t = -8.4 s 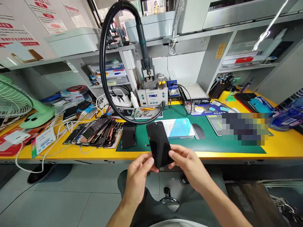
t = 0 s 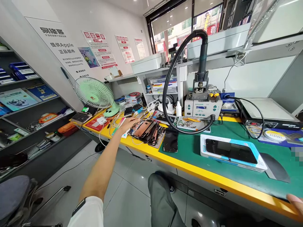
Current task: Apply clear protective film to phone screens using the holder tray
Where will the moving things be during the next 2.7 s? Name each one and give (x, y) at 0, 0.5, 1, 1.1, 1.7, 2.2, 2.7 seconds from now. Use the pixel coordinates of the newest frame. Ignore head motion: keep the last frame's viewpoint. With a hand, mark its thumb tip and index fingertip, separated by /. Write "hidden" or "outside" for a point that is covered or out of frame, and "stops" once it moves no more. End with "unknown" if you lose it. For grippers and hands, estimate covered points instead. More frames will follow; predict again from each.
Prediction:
left hand: (140, 120)/(140, 122) (147, 126)/(141, 126) (165, 138)/(159, 135) (181, 145)/(169, 139) (168, 134)/(163, 134) (177, 145)/(169, 136) (167, 132)/(165, 134)

